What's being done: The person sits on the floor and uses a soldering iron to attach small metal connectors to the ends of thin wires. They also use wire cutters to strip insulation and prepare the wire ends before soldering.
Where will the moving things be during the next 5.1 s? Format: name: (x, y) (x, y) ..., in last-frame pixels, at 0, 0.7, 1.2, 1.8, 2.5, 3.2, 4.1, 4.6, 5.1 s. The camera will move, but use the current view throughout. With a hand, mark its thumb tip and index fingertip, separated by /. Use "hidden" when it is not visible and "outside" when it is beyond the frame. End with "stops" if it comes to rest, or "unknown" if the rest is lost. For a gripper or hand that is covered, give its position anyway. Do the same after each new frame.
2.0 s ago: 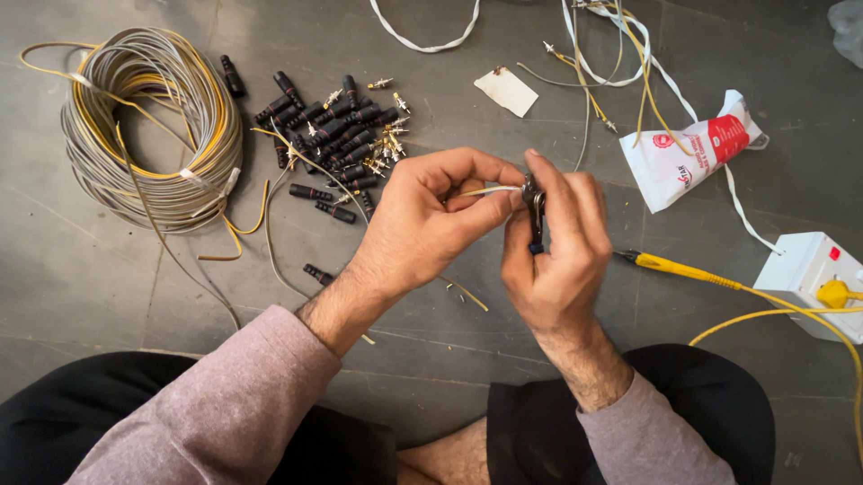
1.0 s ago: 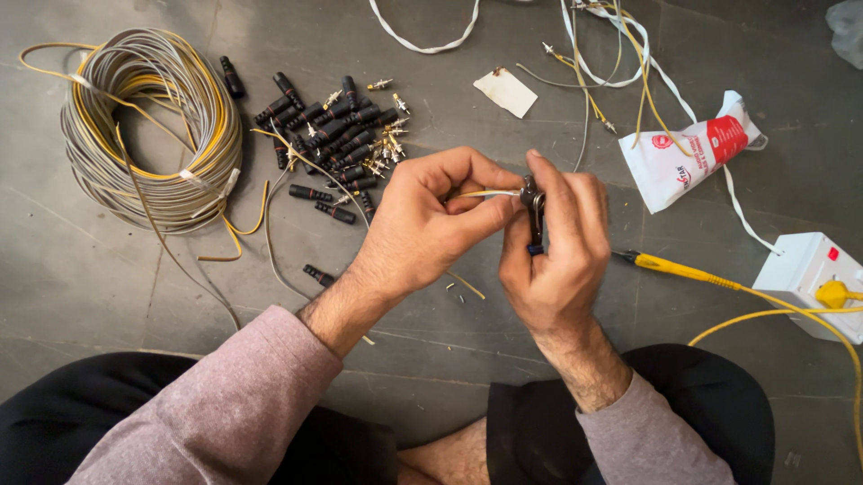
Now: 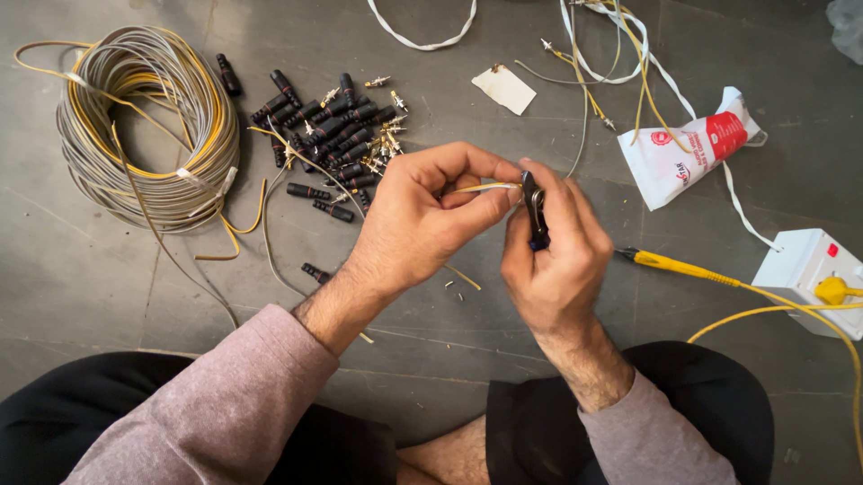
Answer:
blue-handled wire cutters: (535, 213) (533, 221) (533, 221) (529, 216) (540, 236) (423, 323) stops
short yellow and grey wire: (483, 187) (491, 184) (489, 182) (487, 186) (481, 181) (428, 150) (479, 218) (483, 220) (413, 128)
left hand: (506, 197)/(514, 176) (516, 191)/(521, 176) (514, 189)/(515, 174) (512, 194)/(513, 175) (508, 186)/(509, 171) (456, 158)/(437, 176) (491, 234)/(479, 234) (492, 245)/(494, 233) (435, 126)/(437, 123)
right hand: (526, 201)/(530, 162) (512, 207)/(497, 199) (511, 215)/(495, 189) (506, 217)/(492, 185) (522, 207)/(505, 192) (422, 296)/(445, 271) (516, 247)/(525, 247) (525, 239)/(526, 238) (532, 111)/(532, 121)

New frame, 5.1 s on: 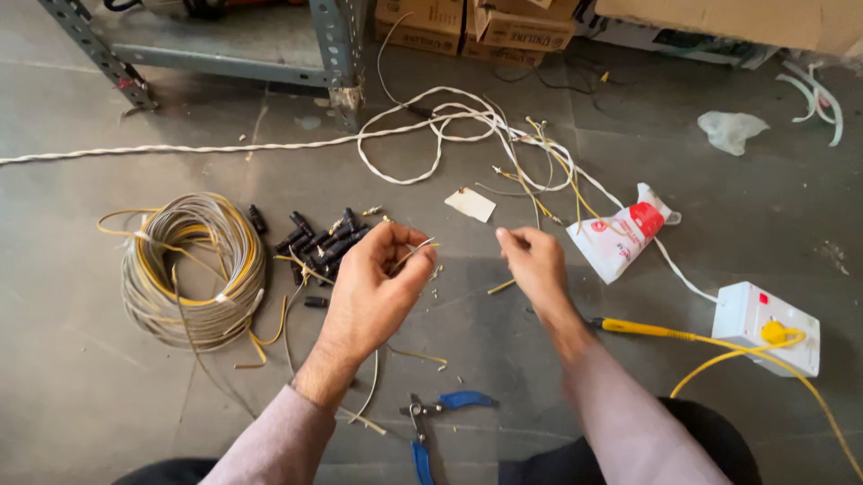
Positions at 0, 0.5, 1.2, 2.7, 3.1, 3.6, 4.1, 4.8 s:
short yellow and grey wire: (409, 256) (392, 210) (435, 295) (435, 301) (433, 307) (431, 306) (475, 275) (480, 280)
white card with flux smear: (471, 203) (474, 196) (467, 250) (443, 266) (449, 269) stops
left hand: (423, 252)/(425, 251) (386, 217)/(401, 237) (466, 277)/(457, 268) (467, 283)/(453, 282) (470, 283)/(458, 283) (470, 281)/(458, 281) (470, 293)/(465, 294) (474, 296)/(463, 306)
right hand: (497, 231)/(501, 238) (487, 215)/(502, 209) (535, 325)/(534, 311) (519, 330)/(529, 321) (521, 328)/(531, 318) (520, 328)/(529, 318) (530, 321)/(535, 312) (518, 327)/(528, 317)

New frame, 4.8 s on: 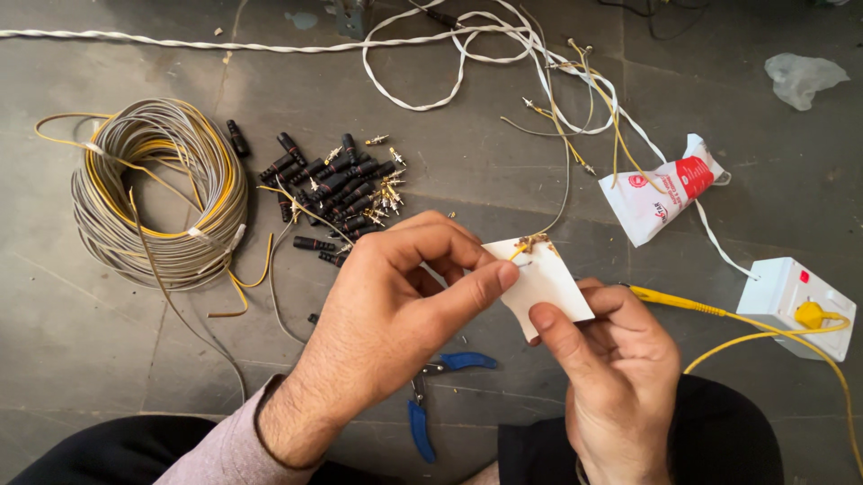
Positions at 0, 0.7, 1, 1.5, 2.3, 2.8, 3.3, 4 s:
short yellow and grey wire: (512, 257) (513, 258) (510, 267) (506, 273) (511, 275) (498, 273) (483, 255) (467, 192)
white card with flux smear: (542, 283) (542, 285) (546, 281) (552, 277) (564, 267) (633, 219) (536, 222) (516, 153)
left hand: (505, 278)/(486, 287) (504, 278)/(483, 285) (507, 286)/(485, 293) (504, 291)/(480, 302) (506, 294)/(487, 308) (495, 289)/(478, 307) (479, 271)/(465, 288) (465, 214)/(458, 209)
right hand: (545, 314)/(558, 303) (544, 320)/(558, 308) (552, 310)/(564, 305) (581, 300)/(569, 290) (573, 286)/(572, 298) (613, 261)/(602, 262) (537, 247)/(529, 251) (532, 199)/(515, 214)

